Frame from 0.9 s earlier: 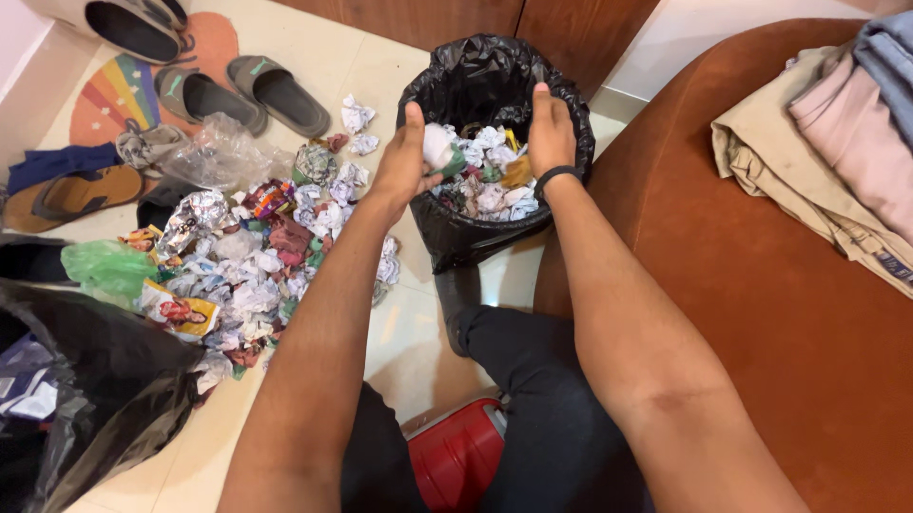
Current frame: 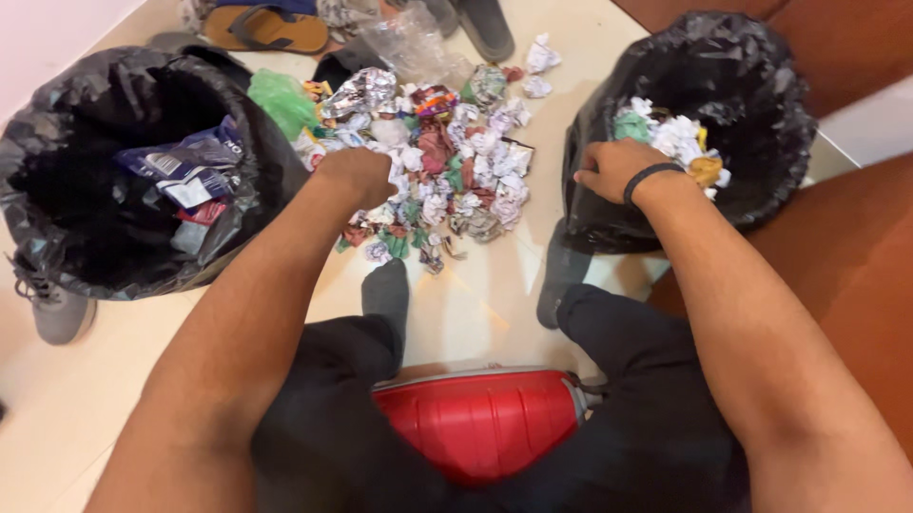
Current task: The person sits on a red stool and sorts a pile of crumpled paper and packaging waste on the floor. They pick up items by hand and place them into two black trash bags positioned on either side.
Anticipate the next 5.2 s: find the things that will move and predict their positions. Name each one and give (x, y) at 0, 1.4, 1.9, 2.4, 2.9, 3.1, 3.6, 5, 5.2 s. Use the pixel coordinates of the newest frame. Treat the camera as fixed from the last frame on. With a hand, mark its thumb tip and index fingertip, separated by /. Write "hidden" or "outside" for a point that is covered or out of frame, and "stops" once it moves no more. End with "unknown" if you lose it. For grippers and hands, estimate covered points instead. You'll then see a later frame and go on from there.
clear plastic bag: (414, 47) (493, 57) (462, 59) (449, 80) (426, 87) (399, 90) (433, 110) (447, 125) (446, 116)
left hand: (394, 193)/(377, 179) (480, 114)/(472, 84) (432, 133)/(359, 66) (428, 142)/(412, 128) (419, 145)/(396, 98) (402, 131)/(399, 115) (421, 144)/(416, 124) (429, 127)/(413, 87) (415, 124)/(398, 75)
right hand: (578, 177)/(592, 170) (478, 95)/(483, 47) (490, 69)/(461, 53) (440, 128)/(448, 52) (446, 122)/(435, 120) (414, 125)/(417, 107) (449, 125)/(431, 87) (454, 99)/(421, 91) (451, 103)/(425, 93)

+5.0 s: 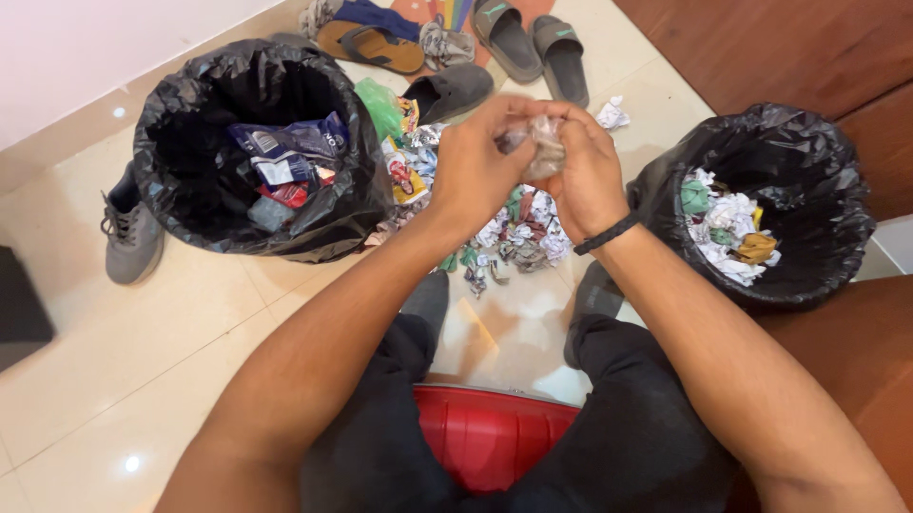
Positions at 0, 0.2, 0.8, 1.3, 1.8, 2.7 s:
clear plastic bag: (539, 145) (541, 138) (536, 158) (530, 152) (404, 126) (215, 182)
left hand: (536, 141)/(532, 103) (525, 135)/(530, 89) (537, 175)/(530, 119) (529, 175)/(535, 127) (383, 133)/(373, 99) (407, 218)/(408, 209)
right hand: (563, 122)/(535, 109) (557, 125)/(536, 112) (546, 157)/(524, 130) (540, 149)/(512, 106) (418, 139)/(403, 93) (495, 247)/(491, 231)

